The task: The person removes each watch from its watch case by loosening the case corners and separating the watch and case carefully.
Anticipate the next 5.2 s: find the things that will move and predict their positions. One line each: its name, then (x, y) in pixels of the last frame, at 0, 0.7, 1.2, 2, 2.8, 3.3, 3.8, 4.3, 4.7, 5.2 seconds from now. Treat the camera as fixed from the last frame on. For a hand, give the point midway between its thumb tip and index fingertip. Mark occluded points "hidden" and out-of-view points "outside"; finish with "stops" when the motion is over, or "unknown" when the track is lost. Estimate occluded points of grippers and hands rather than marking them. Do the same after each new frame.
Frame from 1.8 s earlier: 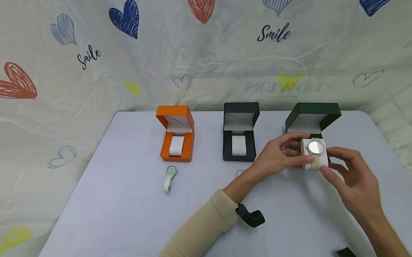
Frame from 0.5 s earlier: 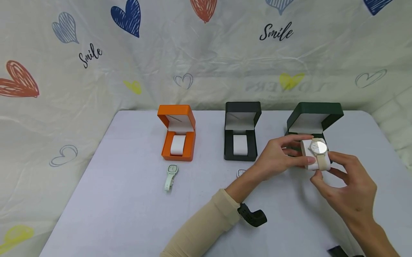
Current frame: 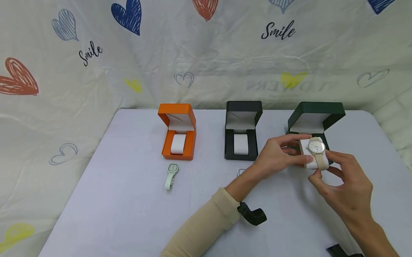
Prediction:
cream strap watch: (317, 148) (317, 151) (321, 157) (323, 162) (319, 164) (317, 164) (316, 168) (317, 167) (318, 166) (320, 166)
white watch cushion: (313, 154) (312, 154) (315, 159) (316, 162) (312, 164) (308, 164) stops
left hand: (318, 149) (318, 149) (321, 154) (322, 159) (319, 158) (314, 157) (312, 160) (312, 160) (313, 156) (316, 159)
right hand: (329, 162) (326, 160) (326, 162) (325, 164) (321, 167) (331, 163) stops

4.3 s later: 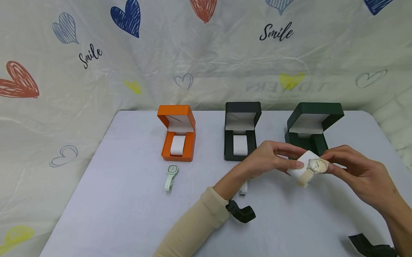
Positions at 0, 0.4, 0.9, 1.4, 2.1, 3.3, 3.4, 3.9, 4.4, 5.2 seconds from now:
cream strap watch: (315, 168) (317, 166) (319, 166) (319, 164) (322, 165) (321, 155) (323, 154) (327, 153) (334, 153) (334, 153)
white watch cushion: (305, 167) (305, 165) (306, 166) (306, 165) (308, 164) (307, 156) (307, 154) (309, 153) (312, 153) (314, 151)
left hand: (310, 160) (312, 156) (314, 159) (315, 162) (316, 160) (315, 151) (315, 151) (315, 147) (317, 147) (314, 148)
right hand: (330, 165) (330, 164) (330, 163) (329, 161) (331, 158) (331, 153) (330, 153) (334, 154) (341, 152) (342, 151)

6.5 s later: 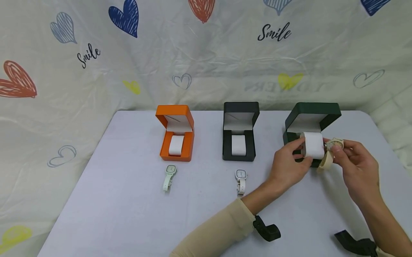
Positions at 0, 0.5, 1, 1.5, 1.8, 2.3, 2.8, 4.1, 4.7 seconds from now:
cream strap watch: (332, 149) (329, 150) (328, 150) (326, 151) (325, 151) (324, 151) stops
right hand: (338, 147) (337, 148) (337, 147) (335, 147) (333, 148) (331, 149) (331, 148) (328, 150) (328, 150)

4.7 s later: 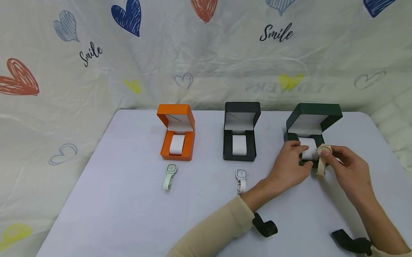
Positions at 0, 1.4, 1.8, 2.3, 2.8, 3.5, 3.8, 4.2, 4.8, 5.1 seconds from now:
cream strap watch: (323, 153) (324, 157) (325, 160) (323, 165) (321, 168) (319, 174) (317, 176) (315, 179) (317, 185) (316, 186)
left hand: (317, 155) (327, 162) (329, 167) (329, 171) (327, 175) (328, 183) (324, 185) (322, 187) (324, 193) (323, 194)
right hand: (329, 151) (333, 156) (333, 158) (332, 162) (330, 165) (327, 170) (325, 174) (323, 176) (325, 181) (324, 183)

